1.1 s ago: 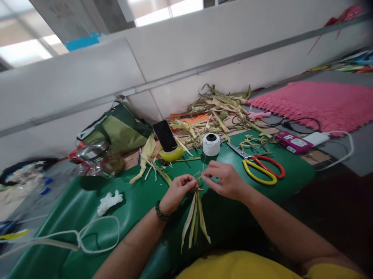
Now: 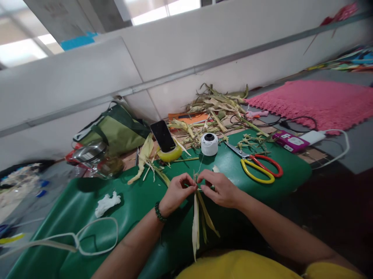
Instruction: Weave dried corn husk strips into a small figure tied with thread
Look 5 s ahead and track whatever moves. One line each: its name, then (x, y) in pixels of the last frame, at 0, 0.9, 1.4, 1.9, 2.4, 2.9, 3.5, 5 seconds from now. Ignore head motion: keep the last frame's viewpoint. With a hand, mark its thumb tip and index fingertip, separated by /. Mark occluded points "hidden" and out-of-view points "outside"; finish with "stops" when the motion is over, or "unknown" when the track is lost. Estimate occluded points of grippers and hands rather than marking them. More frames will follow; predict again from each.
bundle of corn husk strips: (198, 211) (190, 205) (202, 212) (201, 212) (195, 205) (182, 206) (176, 202) (200, 203)
white thread: (200, 167) (200, 166) (198, 166) (195, 166) (198, 162) (195, 160) (200, 174) (208, 159)
left hand: (200, 187)/(193, 187) (194, 184)/(195, 191) (194, 186)/(196, 193) (193, 181)/(188, 185) (196, 182)/(196, 182) (193, 182)/(191, 186) (186, 180)/(182, 183) (201, 178)/(200, 173)
right hand: (201, 185)/(199, 187) (203, 173)/(198, 177) (200, 178)/(200, 183) (211, 177)/(202, 164) (195, 179)/(189, 168) (207, 163)/(203, 146) (210, 163)/(206, 157) (201, 175)/(201, 175)

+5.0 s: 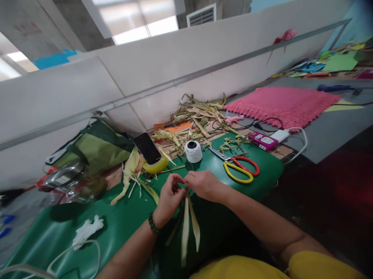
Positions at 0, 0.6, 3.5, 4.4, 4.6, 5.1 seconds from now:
bundle of corn husk strips: (187, 214) (178, 219) (191, 217) (187, 212) (165, 207) (162, 247)
red and yellow handled scissors: (233, 164) (229, 163) (225, 201) (247, 196) (248, 178) (242, 174)
white thread: (192, 167) (195, 183) (193, 178) (185, 186) stops
left hand: (186, 188)/(185, 183) (184, 186)/(181, 189) (180, 187)/(179, 190) (175, 184)/(179, 183) (169, 179)/(166, 167) (174, 208)/(171, 179)
right hand: (186, 184)/(187, 185) (241, 171)/(234, 161) (209, 197)/(216, 212) (232, 202)/(234, 204) (241, 182)/(239, 174) (209, 185)/(203, 164)

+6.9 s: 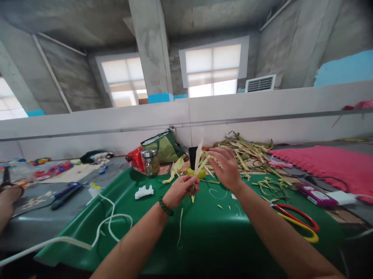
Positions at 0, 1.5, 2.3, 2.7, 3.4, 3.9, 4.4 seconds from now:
bundle of corn husk strips: (198, 163) (201, 170) (210, 175) (203, 171) (207, 168) (203, 162) (200, 160)
left hand: (200, 176)/(199, 184) (202, 181)/(195, 186) (213, 175)/(214, 180) (207, 171)/(207, 177) (207, 175)/(208, 178) (206, 177)/(208, 180) (207, 175)/(205, 177)
right hand: (207, 160)/(204, 159) (194, 172)/(197, 172) (235, 173)/(236, 178) (202, 165)/(207, 172) (209, 158)/(213, 162) (203, 166)/(207, 171) (202, 167)/(206, 171)

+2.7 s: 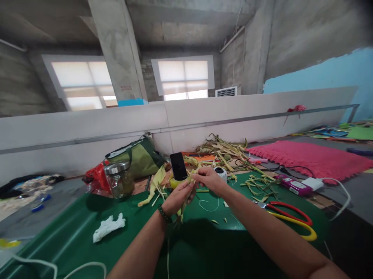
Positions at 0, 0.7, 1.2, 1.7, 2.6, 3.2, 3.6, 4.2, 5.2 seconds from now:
bundle of corn husk strips: (190, 182) (194, 177) (189, 170) (185, 168) (180, 173) (175, 179) (174, 179) (184, 178) (190, 181)
left hand: (196, 181)/(196, 188) (195, 186)/(196, 189) (195, 188)/(197, 192) (196, 186)/(193, 189) (187, 177)/(188, 181) (181, 179)/(182, 177) (182, 176)/(184, 175) (195, 187)/(194, 189) (194, 183)/(196, 187)
right hand: (188, 174)/(195, 182) (195, 164)/(199, 169) (189, 175)/(195, 181) (188, 177)/(193, 180) (190, 172)/(191, 174) (185, 189)/(182, 191) (187, 191)/(181, 191) (192, 173)/(194, 176) (192, 169)/(195, 175)

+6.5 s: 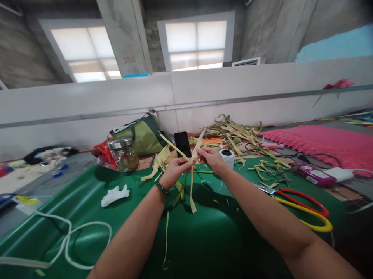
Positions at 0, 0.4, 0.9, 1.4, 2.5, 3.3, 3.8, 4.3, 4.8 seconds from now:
bundle of corn husk strips: (192, 159) (184, 158) (188, 164) (190, 165) (183, 161) (192, 164) (183, 161) (194, 168) (196, 169)
left hand: (197, 161)/(195, 167) (189, 156)/(188, 154) (191, 161)/(195, 168) (195, 164)/(196, 167) (188, 158)/(188, 156) (200, 168)/(198, 172) (192, 158)/(189, 161) (201, 174)/(198, 176) (206, 171)/(200, 178)
right hand: (195, 148)/(198, 156) (188, 162)/(190, 165) (193, 156)/(191, 158) (194, 154)/(194, 156) (187, 164)/(189, 161) (198, 158)/(194, 158) (193, 164)/(194, 160) (192, 158)/(198, 166) (196, 158)/(192, 157)

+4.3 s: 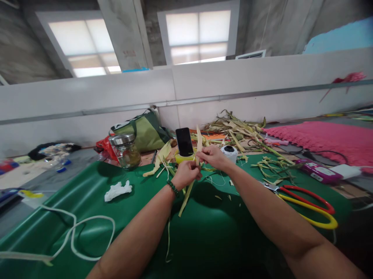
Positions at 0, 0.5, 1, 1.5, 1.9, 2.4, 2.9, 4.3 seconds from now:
bundle of corn husk strips: (196, 164) (198, 165) (198, 167) (189, 157) (187, 155) (188, 154) (188, 159) (191, 161)
left hand: (203, 170)/(201, 172) (209, 168)/(202, 175) (207, 172)/(203, 174) (190, 152)/(189, 148) (185, 150)/(183, 143) (187, 152)/(187, 148) unknown
right hand: (194, 154)/(201, 162) (198, 154)/(195, 153) (199, 155)/(196, 153) (192, 154)/(193, 154) (193, 149)/(197, 158) (198, 148)/(197, 150) (190, 155)/(193, 158) (195, 151)/(195, 156)

